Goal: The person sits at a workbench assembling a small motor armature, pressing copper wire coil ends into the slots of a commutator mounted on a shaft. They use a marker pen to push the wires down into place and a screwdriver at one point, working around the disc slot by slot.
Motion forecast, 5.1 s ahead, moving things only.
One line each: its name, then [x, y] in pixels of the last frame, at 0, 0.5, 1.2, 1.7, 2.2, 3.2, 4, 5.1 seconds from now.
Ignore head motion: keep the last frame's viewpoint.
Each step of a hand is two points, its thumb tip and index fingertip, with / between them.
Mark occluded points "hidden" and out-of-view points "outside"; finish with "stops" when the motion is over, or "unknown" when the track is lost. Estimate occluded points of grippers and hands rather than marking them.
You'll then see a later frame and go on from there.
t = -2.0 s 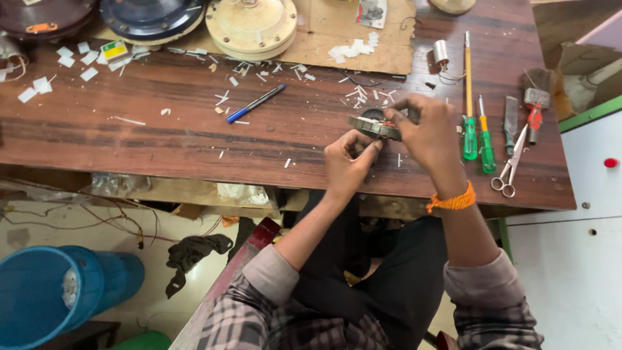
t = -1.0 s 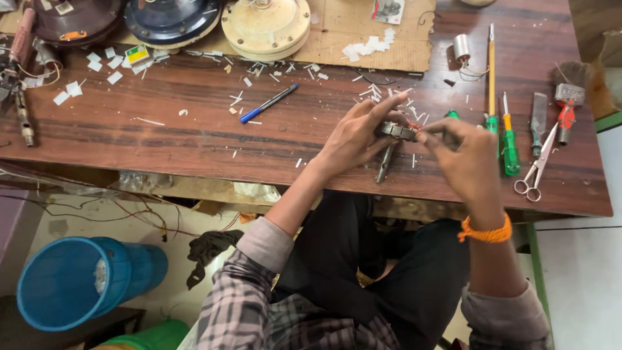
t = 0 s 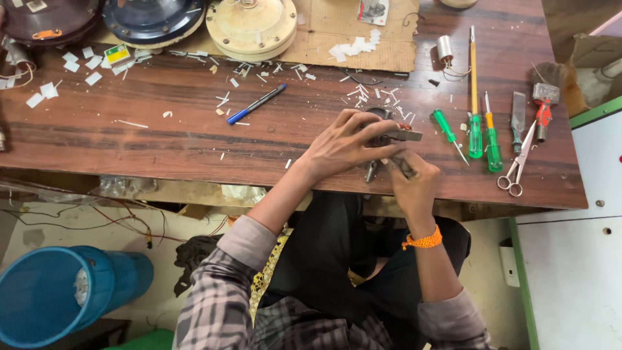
small dark flat hand tool: [404, 166] [417, 173] [431, 111] [443, 121] [431, 146] [417, 178] [431, 109] [401, 161]
left hand: [370, 151]/[394, 147] [381, 155]/[382, 147] [387, 138]/[381, 138] [380, 141]/[398, 96] [385, 143]/[395, 94] [376, 158]/[379, 151] [390, 141]/[388, 143] [381, 140]/[388, 89]
right hand: [388, 158]/[394, 156] [399, 164]/[401, 157] [408, 116]/[409, 113] [417, 122]/[420, 120] [407, 140]/[410, 137] [398, 169]/[403, 162] [408, 112]/[410, 109] [390, 153]/[395, 150]

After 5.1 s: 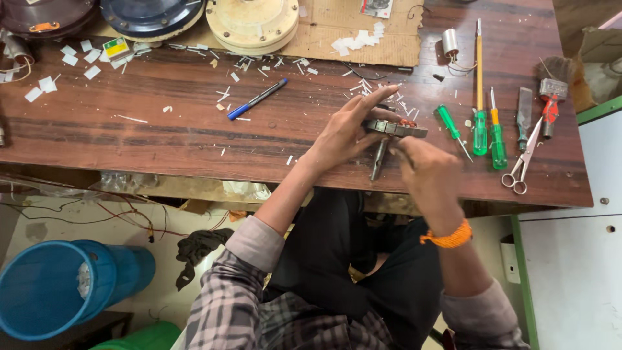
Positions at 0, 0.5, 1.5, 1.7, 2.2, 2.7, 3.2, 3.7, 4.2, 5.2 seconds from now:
small dark flat hand tool: [403, 157] [413, 166] [437, 103] [446, 107] [450, 128] [412, 157] [400, 166] [413, 189] [424, 113] [449, 128]
left hand: [383, 136]/[392, 84] [374, 149]/[386, 142] [392, 134]/[391, 135] [391, 134]/[387, 129] [388, 141]/[400, 86] [390, 136]/[403, 94] [370, 143]/[402, 133] [371, 151]/[376, 143] [389, 138]/[381, 138] [381, 139]/[397, 95]
right hand: [392, 149]/[398, 146] [391, 157]/[393, 154] [413, 104]/[414, 102] [422, 107]/[424, 104] [420, 128]/[423, 127] [392, 148]/[399, 142] [386, 156]/[388, 153] [395, 181]/[398, 168] [398, 108]/[403, 100] [420, 123]/[421, 121]

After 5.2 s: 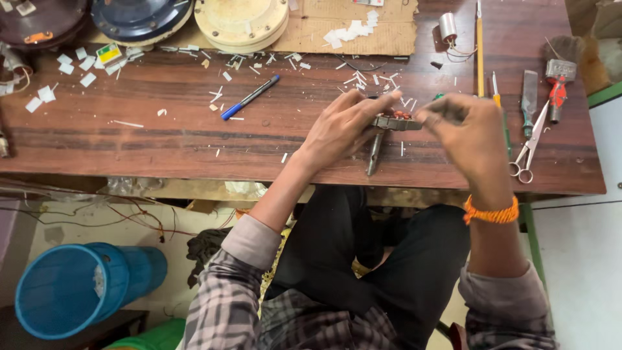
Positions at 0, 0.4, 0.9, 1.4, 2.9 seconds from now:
small dark flat hand tool: [451, 117] [405, 150] [420, 169] [416, 106] [411, 161]
left hand: [381, 132]/[394, 85] [377, 131]/[395, 101] [372, 143]/[381, 135] [385, 130]/[379, 129] [369, 143]/[395, 135]
right hand: [420, 113]/[422, 111] [385, 139]/[388, 134] [399, 161]/[403, 157] [390, 103]/[397, 97] [392, 151]/[395, 149]

